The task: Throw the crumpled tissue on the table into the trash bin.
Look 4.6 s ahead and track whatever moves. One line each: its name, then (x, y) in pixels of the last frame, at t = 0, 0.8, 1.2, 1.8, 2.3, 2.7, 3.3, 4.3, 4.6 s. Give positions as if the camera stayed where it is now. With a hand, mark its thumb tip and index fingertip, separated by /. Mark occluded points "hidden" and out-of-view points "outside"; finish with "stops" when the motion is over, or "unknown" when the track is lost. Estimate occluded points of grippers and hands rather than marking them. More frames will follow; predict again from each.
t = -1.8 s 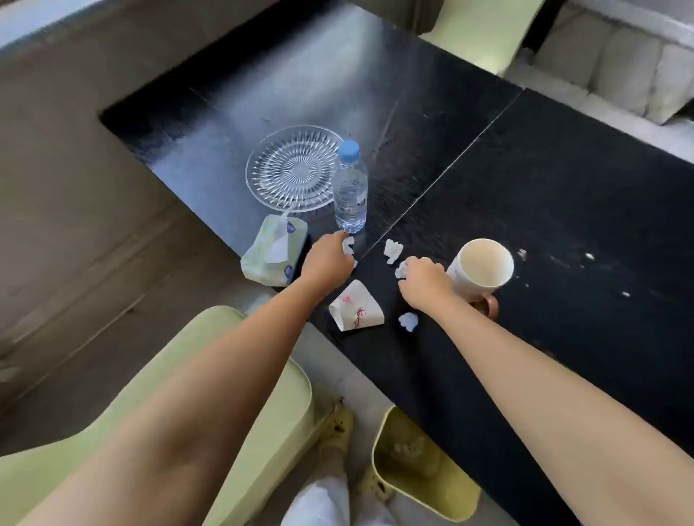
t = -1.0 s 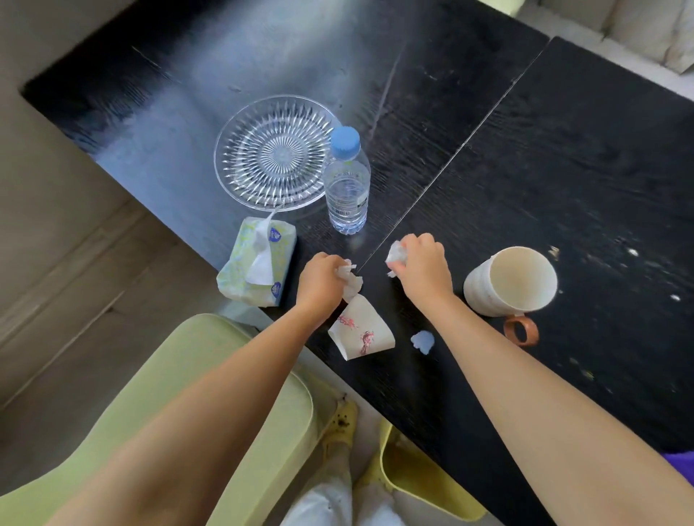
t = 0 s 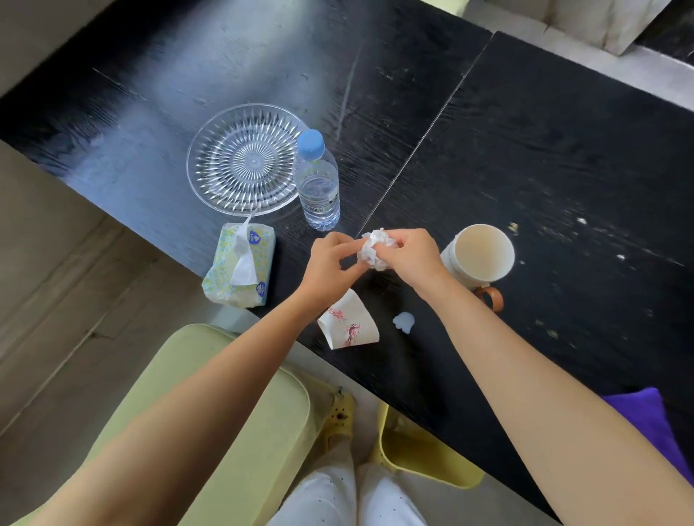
crumpled white tissue: (376, 248) (389, 262) (407, 229) (474, 286) (528, 424) (512, 471) (436, 445) (399, 428) (399, 428)
flattened white paper cup with red print: (348, 322) (360, 283) (386, 236) (459, 292) (506, 415) (482, 461) (438, 437) (418, 411) (418, 411)
left hand: (368, 259)/(373, 238) (358, 276)/(362, 275) (402, 230)/(417, 237) (484, 311)/(497, 303) (555, 494)/(560, 471) (548, 479)/(530, 425) (496, 426)/(500, 386) (495, 427)/(501, 387) (493, 432)/(500, 387)
right hand: (370, 246)/(368, 241) (385, 262)/(390, 262) (399, 242)/(416, 200) (496, 301)/(497, 264) (551, 488)/(549, 444) outside/(531, 505) (447, 459)/(460, 456) (437, 485)/(448, 455) (443, 512)/(455, 475)

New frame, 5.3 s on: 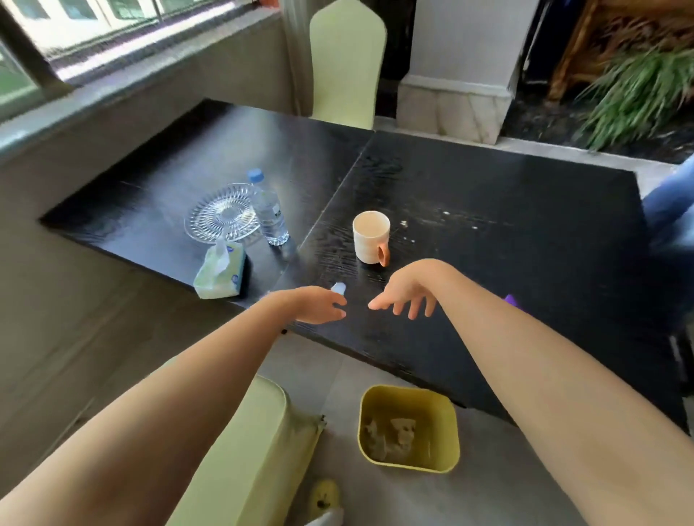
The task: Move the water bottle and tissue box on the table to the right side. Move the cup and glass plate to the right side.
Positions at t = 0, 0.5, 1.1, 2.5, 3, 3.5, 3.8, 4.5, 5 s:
clear water bottle with blue cap: (268, 210) (268, 210) (276, 215) (500, 181) (545, 244) (569, 223) stops
green soft tissue pack: (220, 270) (220, 270) (227, 266) (437, 181) (474, 256) (503, 238) (512, 235) stops
white mug with orange handle: (371, 237) (371, 237) (371, 237) (371, 237) (371, 237) (371, 237) (371, 237) (369, 240) (357, 232)
left hand: (343, 313)/(342, 300) (232, 261)/(234, 248) (246, 275)/(222, 263) (427, 196)/(420, 193) (463, 267)/(462, 262) (520, 254)/(496, 241) (518, 254)/(505, 227) (355, 247)/(345, 242) (345, 238)/(349, 208)
right hand: (369, 307)/(386, 306) (277, 245)/(294, 251) (253, 214)/(274, 194) (490, 177)/(514, 164) (539, 244)/(560, 236) (559, 224)/(584, 215) (550, 243)/(575, 244) (377, 247)/(387, 255) (365, 232)/(365, 243)

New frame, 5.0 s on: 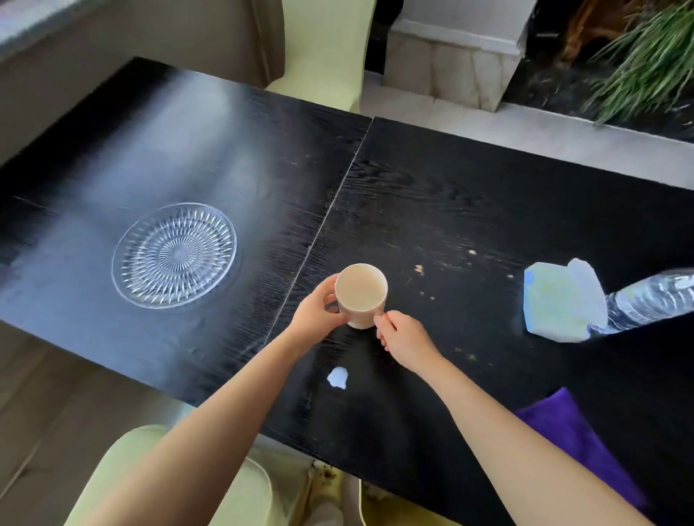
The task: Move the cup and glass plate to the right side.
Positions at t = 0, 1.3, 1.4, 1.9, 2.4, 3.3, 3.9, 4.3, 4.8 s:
white mug with orange handle: (361, 295) (315, 235) (343, 236) (606, 332) outside (678, 361) stops
patterned clear glass plate: (175, 255) (215, 249) (248, 250) (416, 305) (529, 388) (581, 424) outside (629, 496) (616, 462)
purple cloth: (577, 442) (577, 442) (577, 442) (577, 442) (577, 442) (577, 442) (572, 473) (558, 485) (573, 468)
left hand: (348, 319)/(353, 276) (200, 292)/(200, 283) (227, 291)/(229, 287) (378, 334)/(381, 329) (511, 415)/(519, 417) (566, 455)/(576, 463) (549, 444)/(550, 448) (543, 451)/(554, 450) (561, 457)/(574, 437)
right hand: (378, 313)/(379, 336) (327, 246)/(329, 269) (358, 249)/(358, 273) (663, 380)/(650, 411) outside outside outside outside outside

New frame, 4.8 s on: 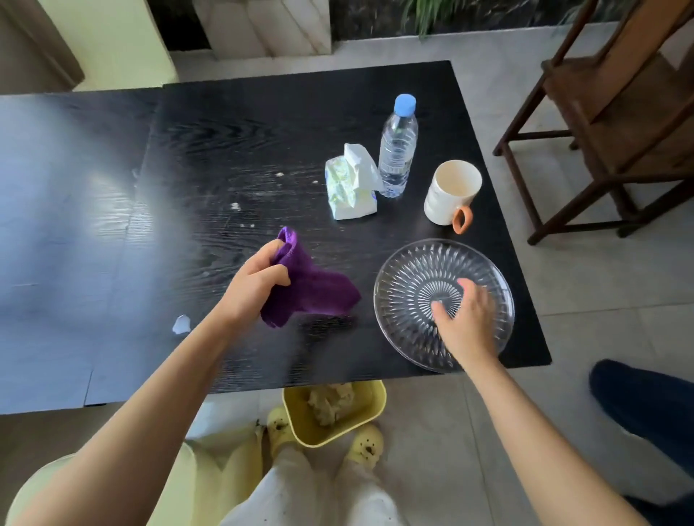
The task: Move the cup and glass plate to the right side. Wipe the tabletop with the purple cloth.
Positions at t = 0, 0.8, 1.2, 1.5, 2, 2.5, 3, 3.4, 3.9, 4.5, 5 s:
purple cloth: (304, 286) (204, 377) (191, 327) (208, 336) (209, 322) (176, 253) (232, 348) (198, 228) (159, 260) (239, 367) (256, 221)
left hand: (287, 281)/(299, 264) (166, 385)/(160, 374) (108, 345)/(107, 329) (108, 350)/(93, 339) (110, 351)/(94, 342) (109, 350)/(91, 339) (109, 349)/(94, 339) (112, 352)/(98, 342) (114, 353)/(99, 343) (105, 353)/(92, 340) (151, 343)/(127, 337)
right hand: (435, 304)/(460, 281) (194, 341)/(179, 337) (160, 333)/(158, 318) (177, 359)/(161, 341) (170, 330)/(156, 317) (149, 254)/(157, 237) (190, 358)/(189, 350) (172, 227)/(178, 219) (124, 265)/(137, 260) (206, 373)/(192, 367) (238, 222)/(236, 215)

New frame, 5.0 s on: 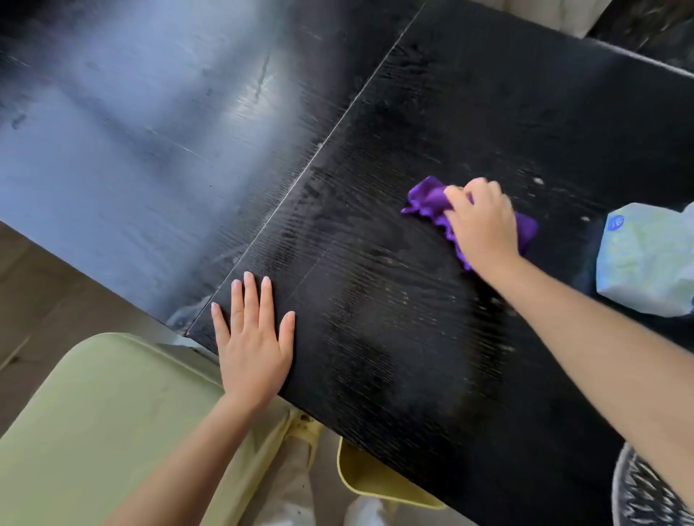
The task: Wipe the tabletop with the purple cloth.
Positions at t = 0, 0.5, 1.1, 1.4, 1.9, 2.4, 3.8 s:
purple cloth: (468, 222) (526, 215) (445, 471) (442, 499) (463, 496) (404, 392) (145, 259)
left hand: (289, 312)/(261, 279) (359, 338)/(325, 302) (361, 336)/(328, 298) (440, 407)/(440, 367) (443, 480)/(429, 444) (355, 346)/(350, 296) (201, 247)/(211, 239)
right hand: (454, 216)/(459, 205) (506, 198)/(516, 191) (404, 469)/(415, 439) (442, 483)/(453, 434) (495, 459)/(520, 462) (479, 392)/(460, 340) (275, 255)/(290, 248)

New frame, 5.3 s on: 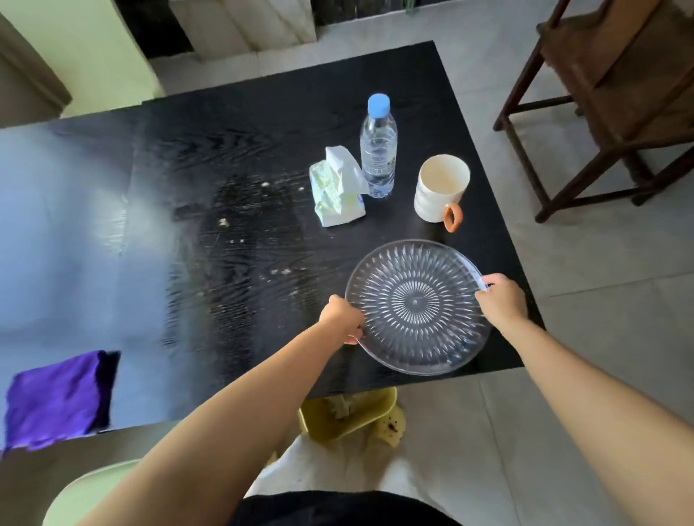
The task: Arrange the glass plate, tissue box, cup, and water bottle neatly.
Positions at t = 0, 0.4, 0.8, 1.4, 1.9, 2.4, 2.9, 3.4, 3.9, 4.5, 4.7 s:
green soft tissue pack: (338, 189) (338, 189) (338, 189) (338, 189) (338, 189) (338, 189) (339, 186) (334, 195) (219, 200) (200, 273) (222, 271)
white mug with orange handle: (441, 189) (441, 189) (441, 189) (441, 189) (441, 189) (441, 189) (442, 189) (432, 196) (310, 211) (258, 206) (257, 201)
patterned clear glass plate: (418, 306) (315, 287) (222, 266) (174, 254) (169, 251) stops
left hand: (357, 324)/(352, 313) (254, 322)/(250, 311) (162, 303)/(161, 286) (122, 277)/(119, 262) (149, 248)/(149, 236) (272, 222)/(270, 202) (341, 203)/(318, 195) (306, 214)/(310, 213) (182, 221)/(182, 217) (162, 298)/(160, 298) (185, 293)/(182, 293)
right hand: (483, 293)/(484, 283) (368, 259)/(365, 253) (265, 238)/(267, 229) (227, 242)/(222, 246) (226, 249)/(237, 230) (341, 230)/(348, 238) (452, 200)/(476, 200) (440, 209)/(441, 226) (329, 222)/(331, 230) (268, 211)/(273, 218) (269, 203)/(276, 207)

